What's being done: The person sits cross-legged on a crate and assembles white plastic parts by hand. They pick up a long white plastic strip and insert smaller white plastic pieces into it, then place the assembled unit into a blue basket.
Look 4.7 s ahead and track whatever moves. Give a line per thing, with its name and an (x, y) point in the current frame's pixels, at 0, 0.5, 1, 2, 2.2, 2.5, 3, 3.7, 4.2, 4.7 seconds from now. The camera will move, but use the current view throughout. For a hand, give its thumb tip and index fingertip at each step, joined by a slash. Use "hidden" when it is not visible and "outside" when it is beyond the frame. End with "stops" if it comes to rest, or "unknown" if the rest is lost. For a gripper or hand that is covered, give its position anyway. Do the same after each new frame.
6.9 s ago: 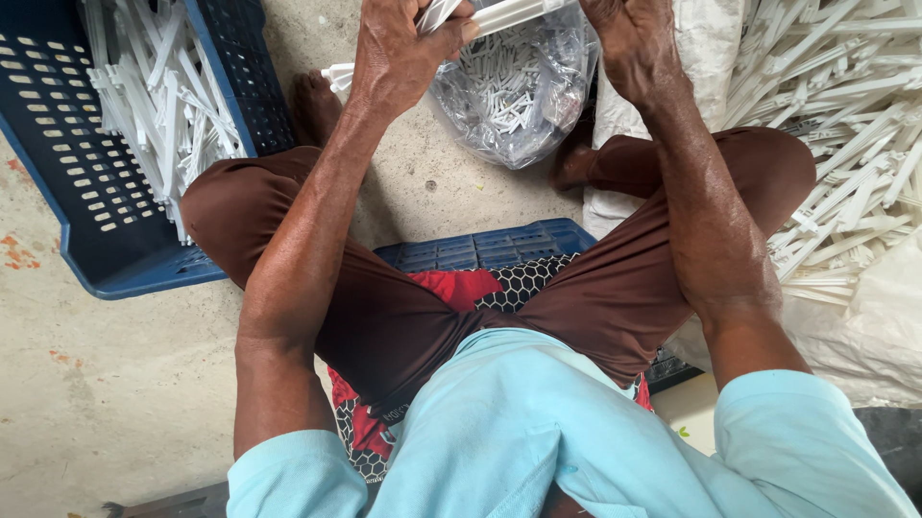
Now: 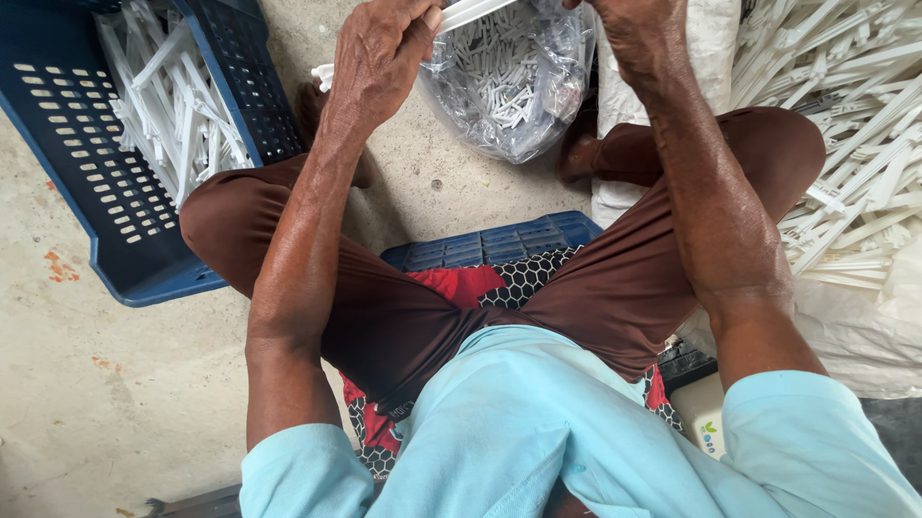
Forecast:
bundle of long white plastic strips: (444, 22) (450, 27) (450, 29) (454, 31) (449, 27) (454, 29) (453, 31) (456, 36) (453, 38) (449, 34)
left hand: (430, 14)/(445, 12) (446, 24)/(451, 23) (447, 28)/(449, 31) (452, 32)/(456, 25) (446, 24)/(449, 19) (451, 32)/(454, 27) (452, 32)/(453, 24) (459, 37)/(456, 30) (456, 42)/(453, 29) (451, 39)/(447, 21)

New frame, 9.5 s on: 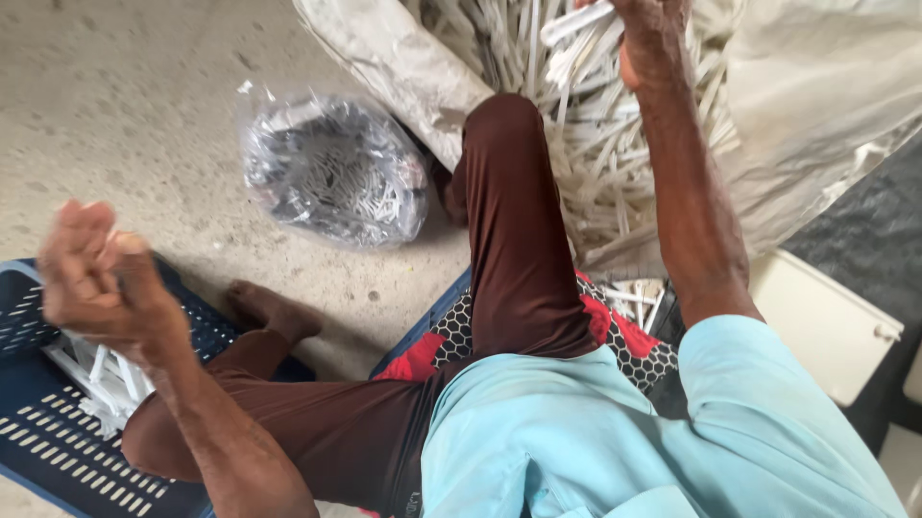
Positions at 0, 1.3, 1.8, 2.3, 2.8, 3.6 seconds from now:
bundle of long white plastic strips: (581, 24) hidden hidden (436, 155) (284, 214) (340, 212)
left hand: (133, 233)/(85, 205) (237, 290)/(251, 266) (224, 269)/(233, 259) (332, 217)/(331, 173) (254, 196)/(268, 187) (315, 235)/(311, 224)

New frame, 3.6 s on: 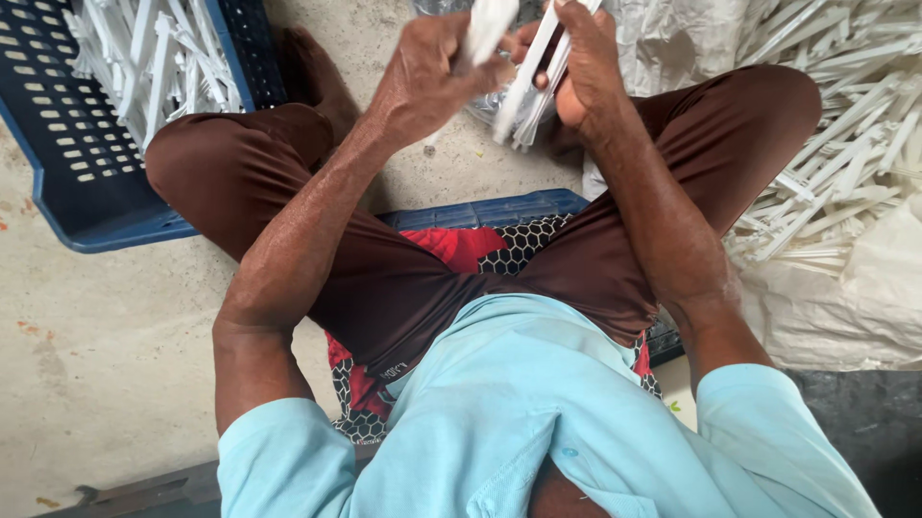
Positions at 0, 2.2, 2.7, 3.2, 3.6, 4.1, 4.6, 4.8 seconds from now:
bundle of long white plastic strips: (519, 55) hidden hidden outside outside outside outside (445, 1)
handful of small white plastic pieces: hidden hidden (590, 0) outside outside outside hidden hidden

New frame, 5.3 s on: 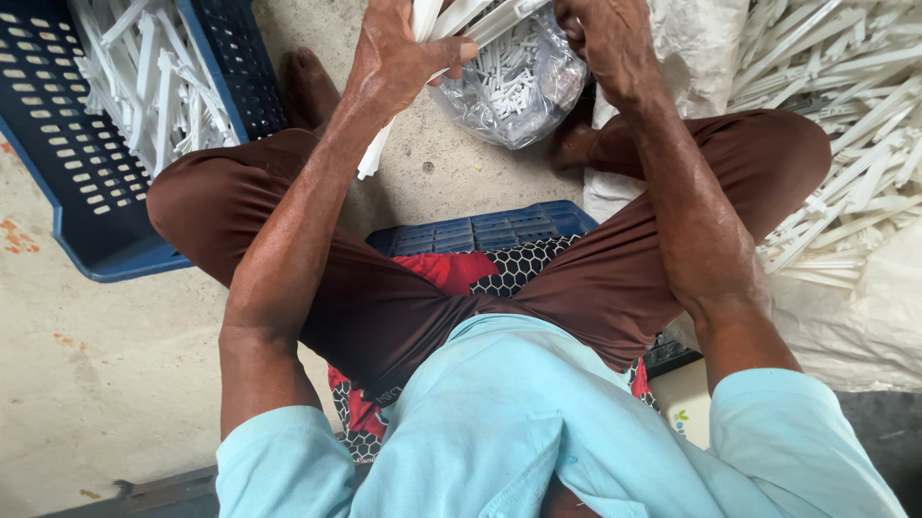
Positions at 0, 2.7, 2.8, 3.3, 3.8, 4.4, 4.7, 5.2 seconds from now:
bundle of long white plastic strips: (432, 43) (389, 35) (406, 38) (422, 32) stops
left hand: (472, 47)/(459, 7) (419, 23)/outside (432, 32)/outside (448, 29)/outside (456, 34)/outside (453, 27)/outside (461, 35)/outside (464, 38)/outside
right hand: outside/(572, 27) outside outside/(550, 3) outside outside/(549, 14) outside/(567, 8) outside/(556, 14) outside/(552, 15)

